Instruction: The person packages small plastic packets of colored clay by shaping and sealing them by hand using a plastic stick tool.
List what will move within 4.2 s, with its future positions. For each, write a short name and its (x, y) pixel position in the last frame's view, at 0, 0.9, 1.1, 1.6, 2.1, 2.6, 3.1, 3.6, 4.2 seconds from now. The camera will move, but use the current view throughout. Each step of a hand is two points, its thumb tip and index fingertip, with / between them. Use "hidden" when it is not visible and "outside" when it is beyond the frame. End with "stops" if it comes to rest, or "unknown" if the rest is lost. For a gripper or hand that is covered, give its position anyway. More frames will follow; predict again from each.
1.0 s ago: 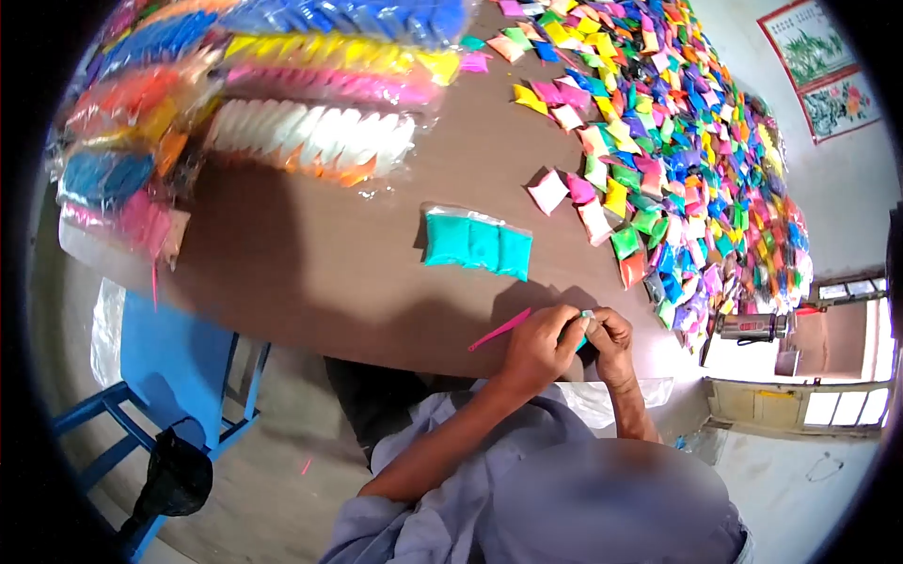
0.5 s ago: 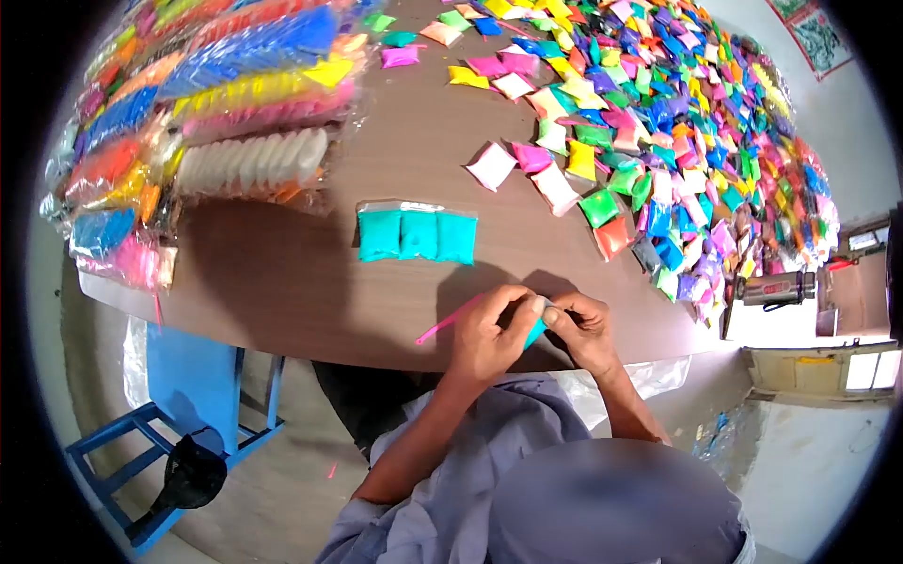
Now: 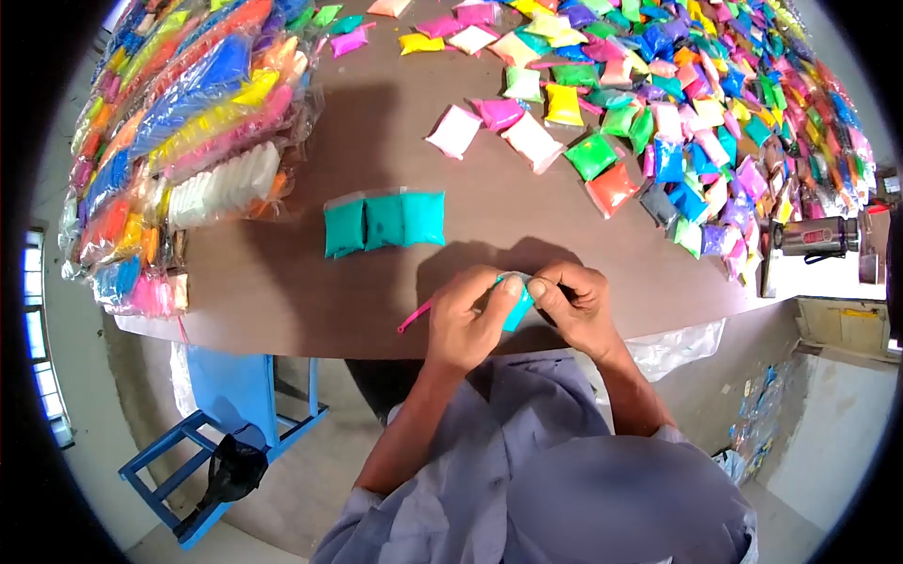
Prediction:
teal clay packet: (515, 300) (513, 291) (512, 288) (530, 277) (531, 280) (518, 297) (516, 305) (514, 298) (515, 306)
left hand: (511, 279)/(510, 282) (522, 290)/(522, 282) (519, 292)/(519, 282) (526, 295)/(522, 280) (520, 287)/(518, 278) (517, 284)/(515, 278) (517, 286)/(513, 283) (504, 278)/(503, 282) (518, 289)/(512, 284)
right hand: (533, 288)/(532, 295) (536, 279)/(539, 279) (534, 282)/(534, 282) (539, 279)/(537, 273) (537, 282)/(537, 276) (532, 284)/(535, 281) (529, 287)/(534, 287) (535, 279)/(538, 283) (529, 284)/(534, 290)

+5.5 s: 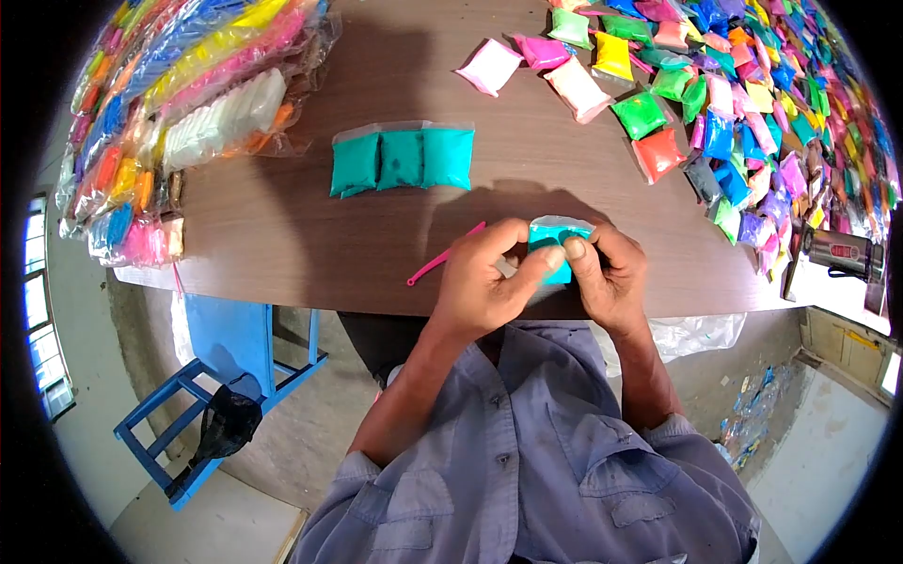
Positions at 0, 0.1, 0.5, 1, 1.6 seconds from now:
teal clay packet: (557, 251) (559, 247) (562, 238) stops
left hand: (550, 248)/(534, 253) (558, 253)/(544, 252) (553, 258)/(556, 237) (555, 264)/(559, 237) (556, 262)/(562, 230)
right hand: (564, 242)/(576, 257) (564, 239)/(576, 254) (569, 239)/(567, 234) (571, 239)/(570, 230) (572, 240)/(573, 240)

